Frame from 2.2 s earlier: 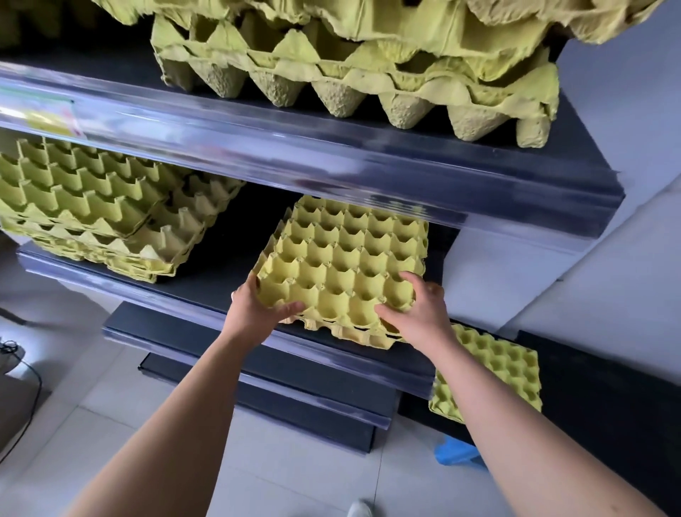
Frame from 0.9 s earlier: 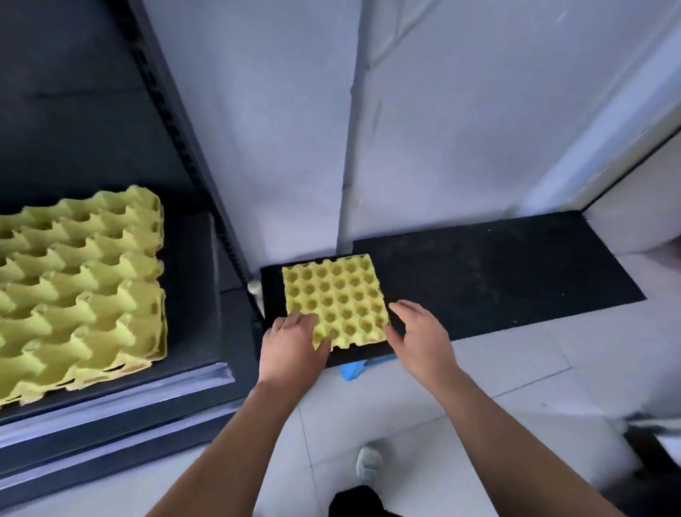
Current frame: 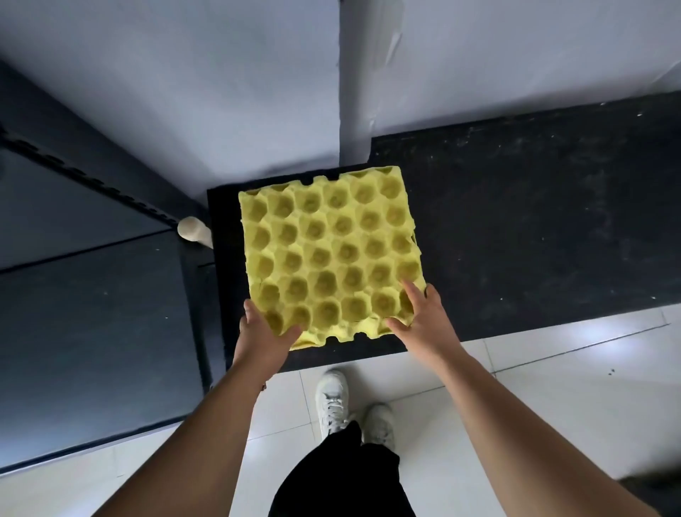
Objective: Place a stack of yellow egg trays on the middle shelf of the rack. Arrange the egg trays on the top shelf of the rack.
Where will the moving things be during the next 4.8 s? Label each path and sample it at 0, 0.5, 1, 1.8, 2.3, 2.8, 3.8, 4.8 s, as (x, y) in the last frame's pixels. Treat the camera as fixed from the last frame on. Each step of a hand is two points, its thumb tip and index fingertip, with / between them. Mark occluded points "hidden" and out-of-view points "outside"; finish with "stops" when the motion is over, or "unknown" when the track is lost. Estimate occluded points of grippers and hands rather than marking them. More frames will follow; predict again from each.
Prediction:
small stack of yellow egg trays: (331, 256) (350, 268) (364, 440) hidden hidden hidden hidden hidden
left hand: (304, 323)/(252, 303) (324, 344)/(246, 295) outside unknown
right hand: (386, 316)/(402, 276) (419, 329)/(440, 285) outside/(655, 447) unknown

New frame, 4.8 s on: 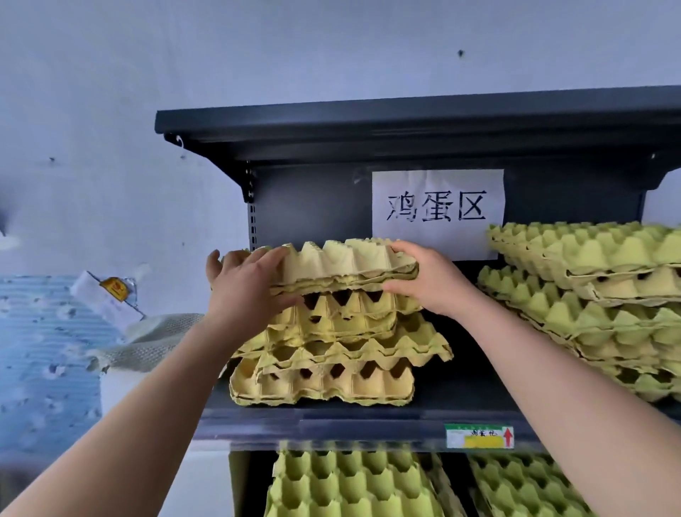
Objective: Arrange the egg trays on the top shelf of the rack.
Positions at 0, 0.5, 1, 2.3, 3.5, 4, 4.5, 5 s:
tall egg tray stack with pale yellow top: (332, 304) (328, 306) (332, 301) (321, 313) (350, 305) (325, 302) (314, 308) (308, 319)
left hand: (306, 293)/(288, 246) (316, 318)/(296, 263) (309, 306)/(290, 251) (272, 338)/(252, 282) (313, 333)/(292, 258) (362, 326)/(354, 249) (355, 339)/(347, 260) (373, 358)/(367, 289)
right hand: (382, 284)/(388, 240) (388, 307)/(396, 268) (387, 298)/(396, 262) (359, 323)/(366, 283) (414, 314)/(420, 268) (413, 322)/(420, 229) (418, 335)/(400, 255) (425, 350)/(411, 292)

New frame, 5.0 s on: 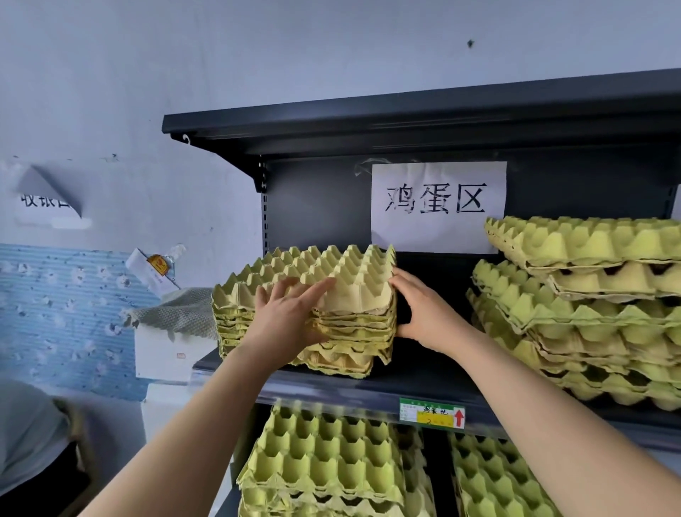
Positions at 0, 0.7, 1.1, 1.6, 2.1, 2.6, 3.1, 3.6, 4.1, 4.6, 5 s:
tall egg tray stack with pale yellow top: (309, 302) (317, 287) (303, 295) (337, 286) (313, 290) (289, 281) (292, 307) (306, 310) (299, 295) (296, 298) (291, 292)
left hand: (332, 331)/(332, 270) (322, 327)/(316, 257) (298, 338)/(294, 269) (280, 310)/(263, 251) (256, 314)/(254, 259) (236, 295)/(236, 255) (247, 328)/(246, 287) (275, 354)/(262, 282) (259, 333)/(245, 286) (257, 332)/(243, 284) (250, 316)/(237, 256)
right hand: (387, 331)/(380, 277) (368, 317)/(358, 256) (358, 324)/(354, 259) (327, 311)/(331, 253) (300, 318)/(294, 264) (334, 304)/(341, 260) (335, 325)/(335, 286) (361, 361)/(365, 282) (353, 335)/(355, 286) (347, 339)/(352, 287) (323, 341)/(328, 281)

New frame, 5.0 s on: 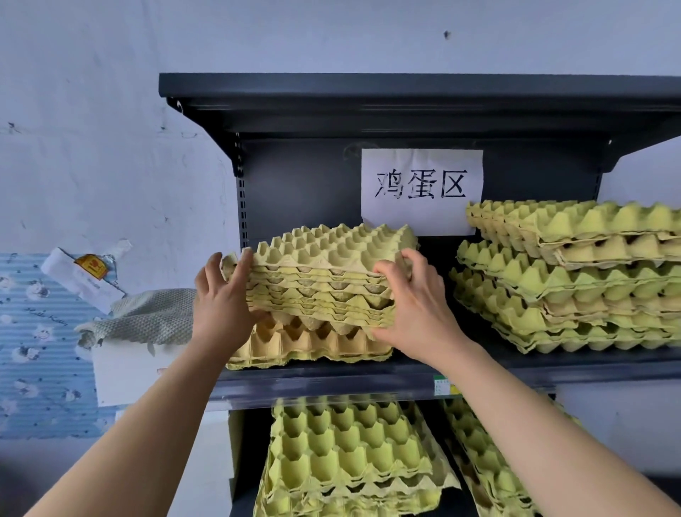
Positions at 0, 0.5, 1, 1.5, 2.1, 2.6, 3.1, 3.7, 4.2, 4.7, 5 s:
tall egg tray stack with pale yellow top: (321, 282) (317, 295) (319, 293) (313, 294) (312, 293) (317, 276) (318, 282) (322, 302) (315, 312) stops
left hand: (266, 313)/(246, 248) (359, 320)/(306, 252) (406, 270)/(310, 258) (390, 284)/(310, 278) (391, 289)/(307, 274) (286, 278)/(259, 252) (233, 275)/(242, 266) (239, 281)/(246, 287) (222, 296)/(237, 294) (254, 277)/(238, 279) (254, 278)/(230, 260)
right hand: (370, 330)/(374, 268) (396, 353)/(392, 255) (410, 304)/(399, 249) (412, 265)/(409, 245) (404, 254)/(410, 237) (380, 261)/(414, 228) (355, 274)/(404, 259) (349, 295)/(397, 285) (339, 307)/(386, 297) (354, 299)/(384, 257) (367, 285)/(382, 262)

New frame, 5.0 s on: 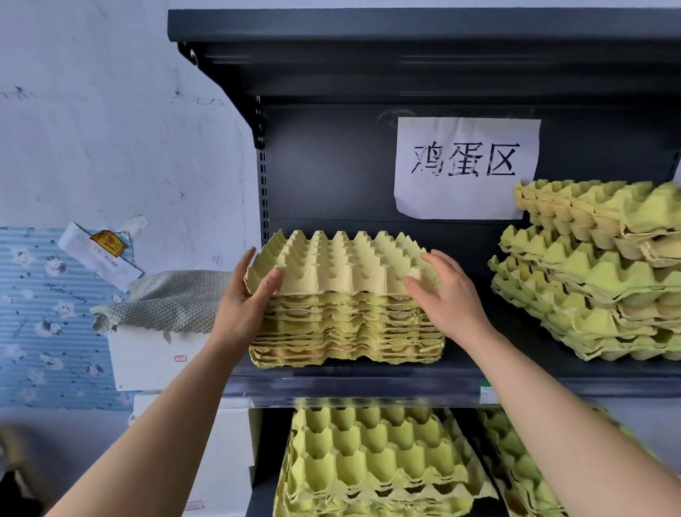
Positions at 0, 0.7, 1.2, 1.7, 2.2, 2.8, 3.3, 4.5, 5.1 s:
tall stack of yellow-green and tan egg trays: (601, 267) (601, 267) (677, 265) (668, 242) (662, 258) (678, 247) (680, 249) (677, 254) (668, 251)
left hand: (280, 266)/(252, 244) (358, 267)/(349, 255) (670, 244)/(625, 185) (680, 209)/(657, 188) outside/(648, 209) outside/(654, 218) outside/(640, 199) outside outside
right hand: (407, 276)/(423, 249) (465, 261)/(471, 236) outside outside outside outside outside outside outside

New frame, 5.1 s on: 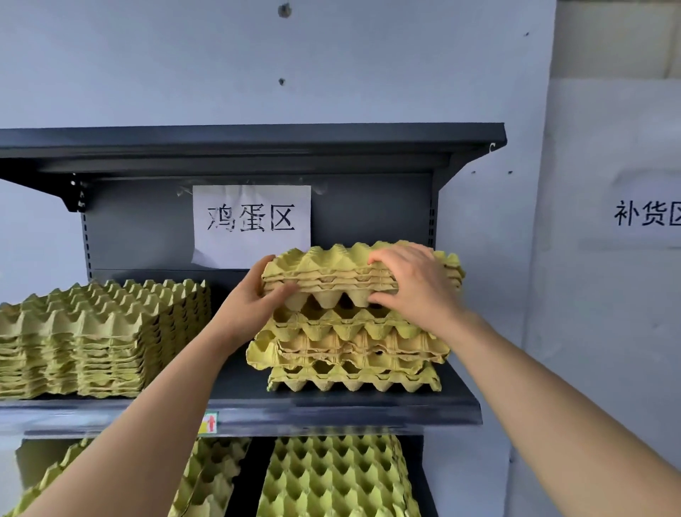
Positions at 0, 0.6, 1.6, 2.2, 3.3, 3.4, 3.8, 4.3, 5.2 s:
tall stack of yellow-green and tan egg trays: (353, 293) (343, 296) (342, 308) (357, 301) (345, 303) (347, 303) (365, 303) (376, 291) (359, 311)
left hand: (297, 282)/(285, 257) (291, 296)/(276, 270) (299, 319)/(268, 280) (313, 323)/(286, 275) (355, 299)/(300, 280) (374, 290)/(311, 274) (430, 296)/(362, 277) (376, 287)/(334, 264) (293, 290)/(296, 290)
right hand: (363, 300)/(367, 261) (350, 305)/(349, 274) (376, 308)/(384, 263) (421, 321)/(435, 279) (408, 335)/(422, 284) (418, 328)/(427, 274) (421, 331)/(418, 278) (444, 307)/(459, 249) (391, 330)/(439, 265)

